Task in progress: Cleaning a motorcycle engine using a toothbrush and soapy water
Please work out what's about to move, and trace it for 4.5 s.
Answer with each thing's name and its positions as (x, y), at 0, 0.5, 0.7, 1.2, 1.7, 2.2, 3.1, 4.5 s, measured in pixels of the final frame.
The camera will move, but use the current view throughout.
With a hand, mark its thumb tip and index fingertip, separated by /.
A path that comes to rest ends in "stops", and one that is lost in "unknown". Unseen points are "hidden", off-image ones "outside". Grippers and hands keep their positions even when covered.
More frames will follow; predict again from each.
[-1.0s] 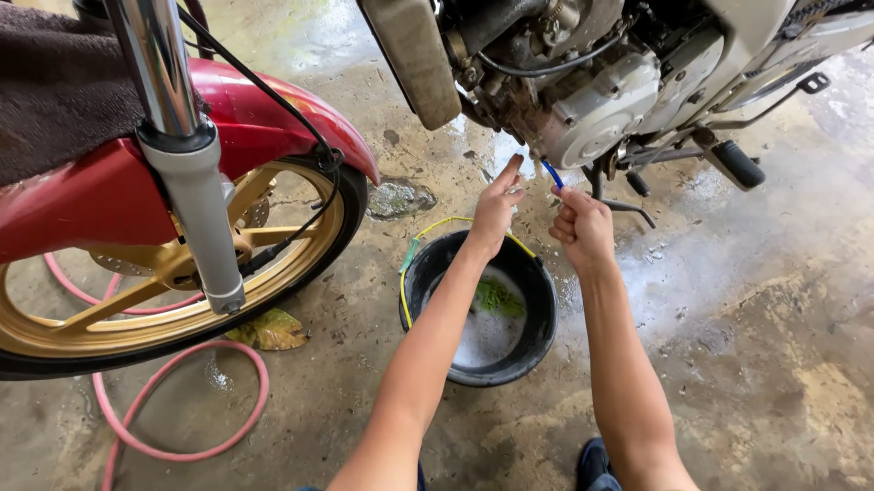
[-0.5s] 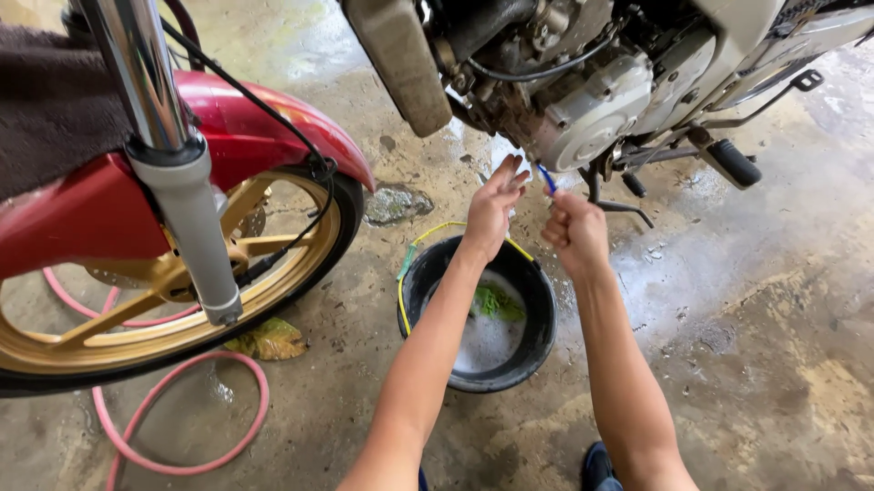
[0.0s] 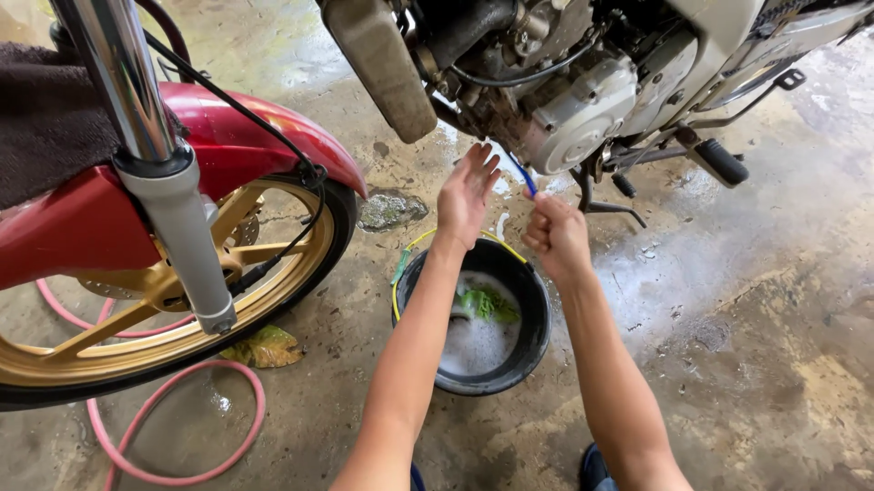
left hand: (467, 160)/(477, 144) (461, 113)/(474, 126) (457, 124)/(471, 123) (455, 127)/(471, 122) (457, 129)/(470, 120) stops

